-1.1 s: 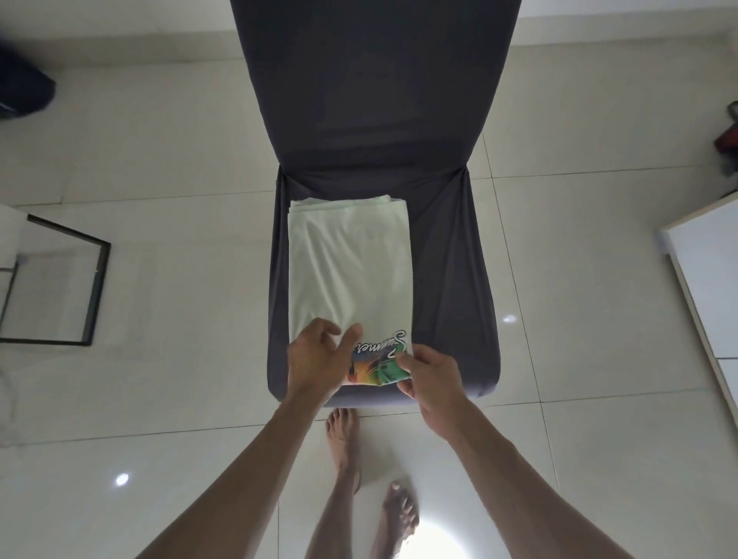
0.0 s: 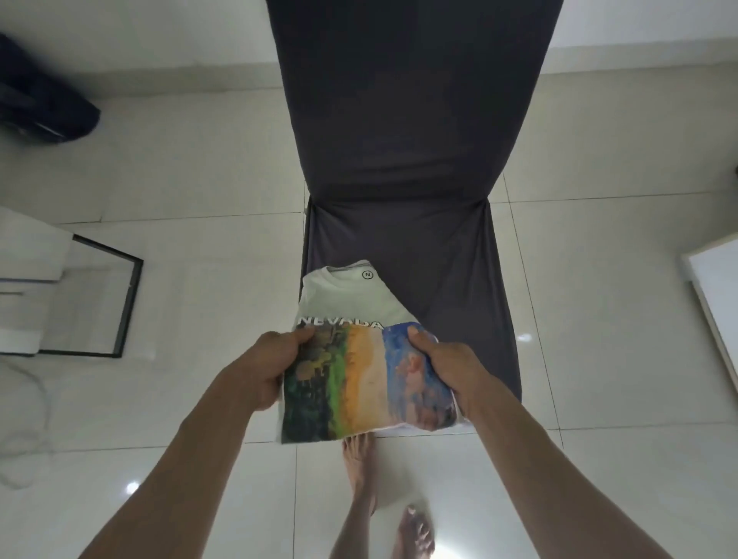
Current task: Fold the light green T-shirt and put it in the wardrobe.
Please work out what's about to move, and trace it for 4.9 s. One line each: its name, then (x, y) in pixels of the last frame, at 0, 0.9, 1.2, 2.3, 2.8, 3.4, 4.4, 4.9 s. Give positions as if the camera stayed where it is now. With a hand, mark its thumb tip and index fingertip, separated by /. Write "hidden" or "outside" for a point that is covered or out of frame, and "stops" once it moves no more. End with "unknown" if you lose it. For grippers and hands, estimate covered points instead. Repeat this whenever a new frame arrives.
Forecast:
light green printed T-shirt: (363, 352) (400, 335) (402, 335) (434, 357) outside hidden hidden outside
left hand: (320, 332)/(323, 355) (354, 339)/(342, 363) (357, 313)/(337, 335) (411, 309)/(422, 293) outside unknown
right hand: (405, 333)/(406, 358) (441, 348)/(446, 355) (448, 328)/(454, 345) (478, 327)/(463, 301) unknown

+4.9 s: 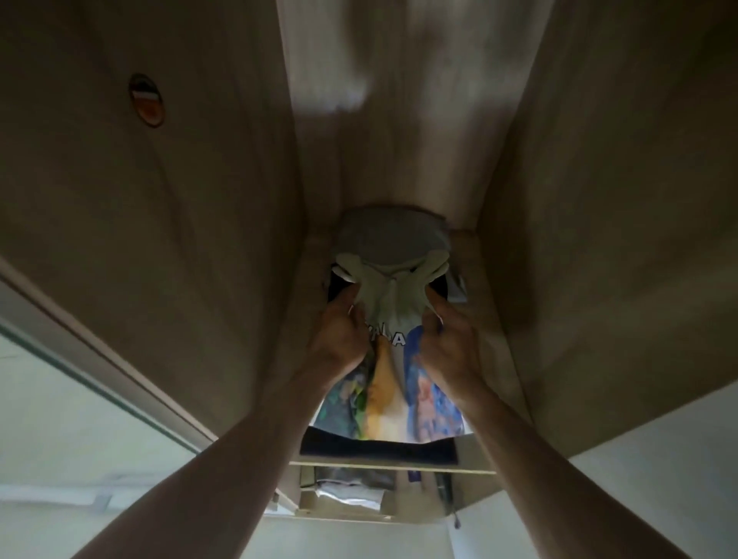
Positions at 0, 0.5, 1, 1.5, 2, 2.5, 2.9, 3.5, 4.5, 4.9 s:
light green printed T-shirt: (389, 349) (385, 347) (383, 352) (386, 360) (381, 363) stops
left hand: (356, 308)/(355, 284) (353, 308)/(339, 301) (324, 340)/(314, 373) (325, 378)/(299, 381) (367, 318)/(352, 294) (371, 366)/(364, 349) (356, 358)/(358, 332) unknown
right hand: (433, 312)/(428, 288) (423, 314)/(427, 293) (448, 348)/(449, 358) (437, 385)/(456, 382) (399, 342)/(401, 319) (401, 368)/(406, 341) (400, 389)/(410, 353) unknown

